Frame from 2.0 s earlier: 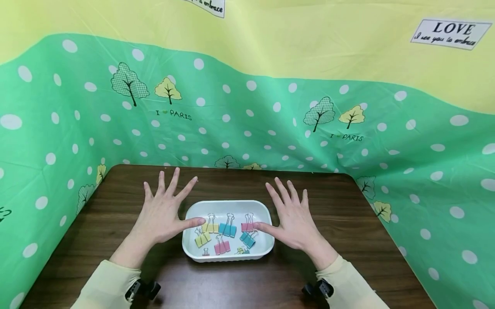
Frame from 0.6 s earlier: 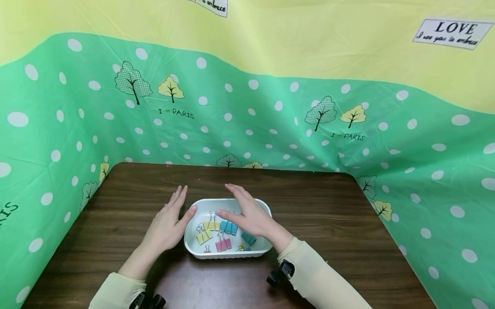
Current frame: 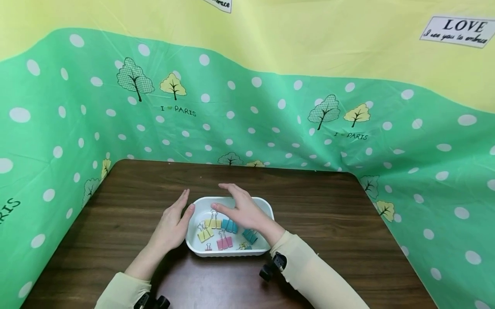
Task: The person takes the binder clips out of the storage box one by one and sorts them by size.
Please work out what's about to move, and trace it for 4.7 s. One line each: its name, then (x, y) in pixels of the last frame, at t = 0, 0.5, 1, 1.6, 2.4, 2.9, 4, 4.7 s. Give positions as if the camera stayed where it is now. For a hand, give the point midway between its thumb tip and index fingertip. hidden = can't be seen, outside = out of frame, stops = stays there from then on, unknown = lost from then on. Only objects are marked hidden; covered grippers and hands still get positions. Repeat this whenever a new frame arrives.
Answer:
large yellow binder clip: (213, 223) (213, 223) (213, 223) (213, 223) (213, 221) (217, 216) (264, 205) (285, 207)
left hand: (197, 197) (198, 201) (200, 207) stops
right hand: (223, 195) (218, 201) (216, 207) (216, 210) (218, 208) (223, 202) (269, 191) (291, 194)

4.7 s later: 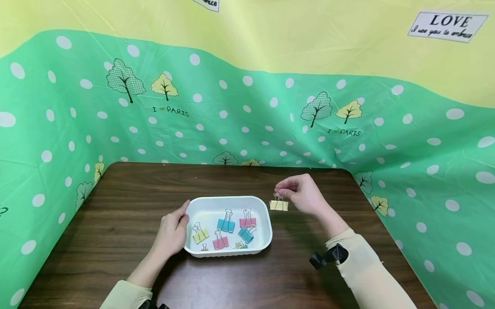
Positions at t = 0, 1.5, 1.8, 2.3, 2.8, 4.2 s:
large yellow binder clip: (279, 205) (287, 220) stops
right hand: (285, 192) (293, 207) (290, 198) (263, 198) (240, 207) (239, 206)

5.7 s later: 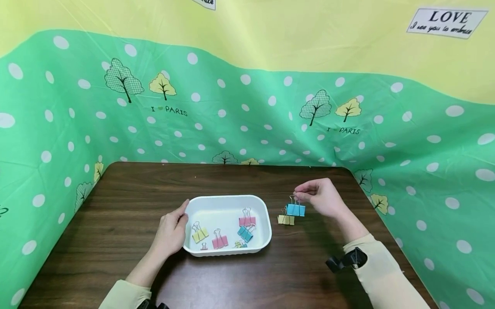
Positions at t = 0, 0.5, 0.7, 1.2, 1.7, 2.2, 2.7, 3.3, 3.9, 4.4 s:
large blue binder clip: (295, 209) (305, 216) (306, 218) stops
right hand: (304, 194) (313, 201) (314, 204) (313, 207) (313, 199) (299, 194) (279, 197) (258, 204) (252, 205) (252, 207)

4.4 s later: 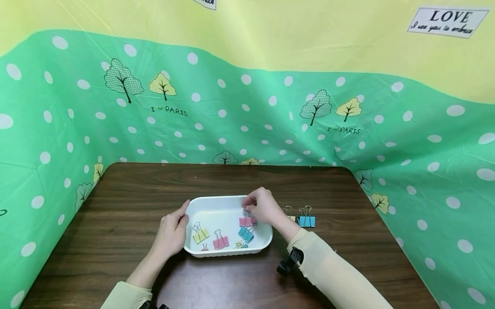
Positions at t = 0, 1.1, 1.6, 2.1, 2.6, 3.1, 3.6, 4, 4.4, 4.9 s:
large pink binder clip: (247, 221) (260, 213) (284, 208) (313, 212) (325, 219) (324, 223) stops
right hand: (252, 207) (269, 197) (293, 193) (321, 196) (334, 204) (333, 208) (322, 198) (296, 197) (271, 201) (247, 205)

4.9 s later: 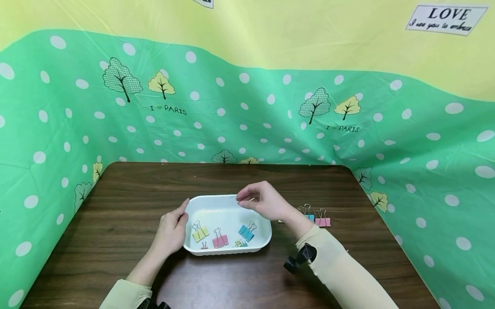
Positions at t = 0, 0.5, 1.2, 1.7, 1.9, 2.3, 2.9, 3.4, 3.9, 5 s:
medium yellow binder clip: (200, 233) (200, 233) (200, 233) (200, 233) (200, 233) (200, 235) (212, 223) (232, 216) (261, 215) (285, 233)
right hand: (246, 203) (227, 208) (210, 217) (203, 224) (203, 225) (203, 226) (218, 213) (240, 205) (269, 205) (294, 224)

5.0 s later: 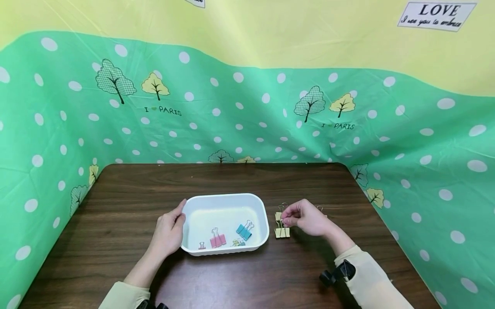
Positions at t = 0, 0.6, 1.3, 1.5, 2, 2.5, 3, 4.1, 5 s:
medium pink binder clip: (217, 240) (217, 240) (217, 240) (217, 240) (217, 240) (217, 240) (217, 241) (225, 228) (272, 217)
right hand: (291, 223) (291, 222) (287, 209) (275, 207) (247, 213) (228, 220) (219, 231) (229, 219) (278, 208)

